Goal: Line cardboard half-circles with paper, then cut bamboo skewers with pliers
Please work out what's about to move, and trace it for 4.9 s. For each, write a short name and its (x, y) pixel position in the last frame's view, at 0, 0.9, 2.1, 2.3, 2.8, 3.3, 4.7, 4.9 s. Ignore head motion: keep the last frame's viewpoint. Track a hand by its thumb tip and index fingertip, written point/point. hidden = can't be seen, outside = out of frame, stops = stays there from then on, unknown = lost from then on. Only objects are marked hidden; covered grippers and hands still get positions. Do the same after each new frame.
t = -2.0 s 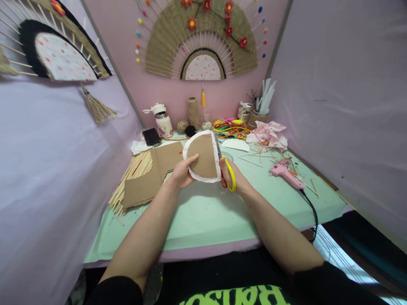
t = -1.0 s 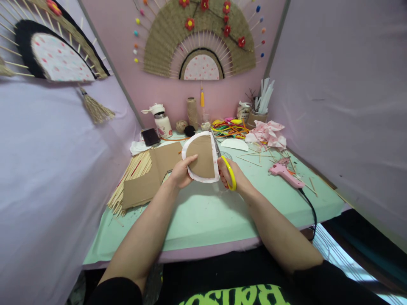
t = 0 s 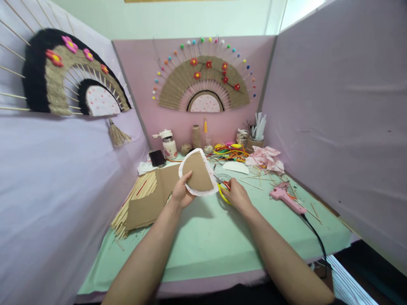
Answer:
paper-lined cardboard half-circle: (198, 173) (225, 198) (210, 185) (217, 165) (189, 168) (172, 164) (167, 164) (169, 164)
yellow and red scissors: (222, 188) hidden (226, 195) (226, 195) (221, 192) (219, 195) (210, 198) (209, 198)
left hand: (193, 173)/(199, 168) (222, 194)/(228, 190) (200, 175)/(201, 175) (195, 171)/(201, 168) (189, 169)/(187, 165) (174, 168)/(171, 163) (167, 166)/(161, 161) (169, 166)/(163, 161)
right hand: (222, 188)/(227, 187) (234, 168)/(227, 177) (223, 177)/(224, 177) (229, 173)/(232, 172) (219, 187)/(222, 186) (226, 196)/(227, 196) (205, 199)/(208, 201) (206, 201)/(208, 201)

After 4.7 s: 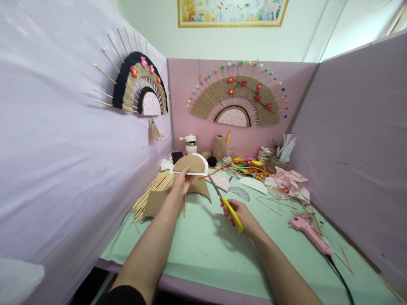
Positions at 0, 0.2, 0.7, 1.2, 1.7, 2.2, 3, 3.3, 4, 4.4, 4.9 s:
paper-lined cardboard half-circle: (190, 164) (192, 165) (193, 166) (193, 166) (193, 165) (193, 166) (187, 164) (200, 168) (217, 193) (201, 165) (197, 163)
yellow and red scissors: (226, 206) (226, 206) (226, 204) (226, 204) (226, 204) (226, 204) (229, 204) (239, 196) (243, 195) (242, 198) (229, 208)
left hand: (190, 166)/(185, 161) (191, 167)/(187, 161) (192, 167)/(188, 163) (192, 168)/(188, 162) (192, 167)/(188, 162) (192, 167)/(188, 161) (187, 166)/(183, 161) (201, 170)/(198, 167) (210, 185)/(213, 184) (199, 170)/(198, 164) (197, 169)/(193, 161)
right hand: (221, 206)/(223, 209) (221, 208)/(223, 209) (221, 208)/(223, 209) (221, 208)/(224, 210) (220, 208)/(224, 209) (220, 208)/(225, 210) (220, 206)/(230, 209) (231, 193)/(233, 199) (230, 197)/(237, 196) (235, 191)/(232, 200) (221, 204)/(225, 210)

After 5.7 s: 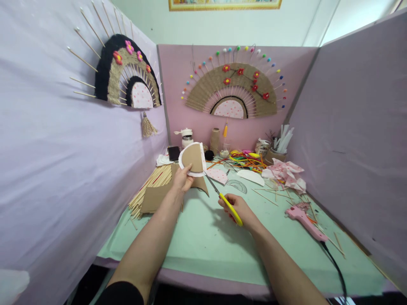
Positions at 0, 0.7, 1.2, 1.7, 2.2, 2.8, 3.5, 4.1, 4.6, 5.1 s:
paper-lined cardboard half-circle: (193, 159) (194, 160) (194, 161) (194, 161) (193, 161) (192, 157) (221, 176) (237, 194) (235, 195) (234, 188)
yellow and red scissors: (225, 202) (224, 202) (224, 202) (225, 202) (225, 202) (233, 197) (252, 209) stops
left hand: (192, 164)/(189, 156) (192, 165)/(190, 158) (192, 165)/(190, 159) (192, 165)/(190, 158) (191, 165)/(189, 158) (191, 163)/(188, 155) (221, 186)/(222, 174) (237, 202)/(240, 194) (238, 203)/(238, 191) (234, 196)/(234, 184)
right hand: (217, 200)/(224, 205) (216, 202)/(224, 206) (216, 203)/(224, 207) (216, 203)/(226, 207) (216, 204)/(227, 207) (235, 199)/(238, 198) (237, 183)/(232, 184) (249, 178)/(238, 186) (244, 180)/(237, 182) (248, 176)/(235, 180)

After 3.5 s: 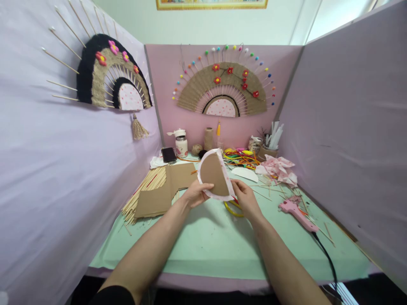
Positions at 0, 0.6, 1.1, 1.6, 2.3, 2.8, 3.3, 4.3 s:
paper-lined cardboard half-circle: (215, 175) (231, 193) (229, 194) (228, 187) (225, 187) (218, 183) (208, 173) (210, 174)
left hand: (214, 185)/(216, 173) (231, 201)/(234, 192) (232, 202)/(232, 189) (228, 195)/(228, 183) (229, 196)/(228, 185) (219, 184)/(218, 178) (206, 176)/(209, 171) (212, 178)/(210, 170)
right hand: (231, 182)/(226, 183) (242, 176)/(232, 184) (237, 179)/(231, 181) (241, 174)/(229, 179) (234, 181)/(229, 186) (236, 179)/(229, 183) (228, 186)/(225, 188) (279, 194)/(278, 193)

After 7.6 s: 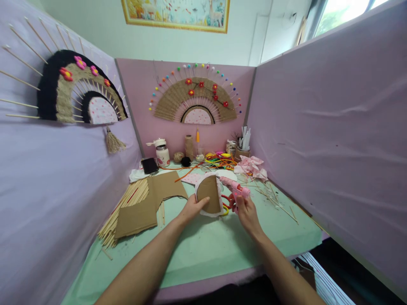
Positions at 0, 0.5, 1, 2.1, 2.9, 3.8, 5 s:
paper-lined cardboard half-circle: (209, 195) (209, 194) (209, 195) (206, 191) (203, 187) (198, 184) (195, 182)
pink hot glue gun: (237, 190) (237, 189) (236, 189) (232, 191) (230, 192) (226, 196) (225, 197)
left hand: (211, 198)/(211, 193) (211, 199)/(210, 193) (210, 198)/(210, 191) (207, 194)/(207, 190) (205, 191)/(202, 186) (200, 187)/(198, 181) (197, 185)/(195, 181)
right hand: (238, 193)/(231, 201) (238, 193)/(231, 200) (237, 193)/(231, 203) (234, 195)/(230, 205) (231, 196)/(227, 207) (228, 198)/(224, 205) (226, 199)/(222, 204)

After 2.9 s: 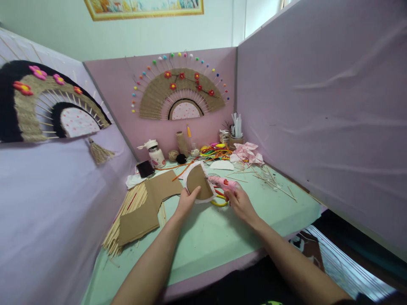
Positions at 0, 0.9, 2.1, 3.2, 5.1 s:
paper-lined cardboard half-circle: (198, 182) (194, 180) (190, 179) (187, 177) (201, 182)
pink hot glue gun: (225, 184) (222, 188) (221, 189) (220, 190) (264, 184)
left hand: (201, 186)/(198, 181) (196, 183)/(193, 178) (192, 182)/(190, 178) (188, 180)/(186, 176) (201, 187)/(200, 179)

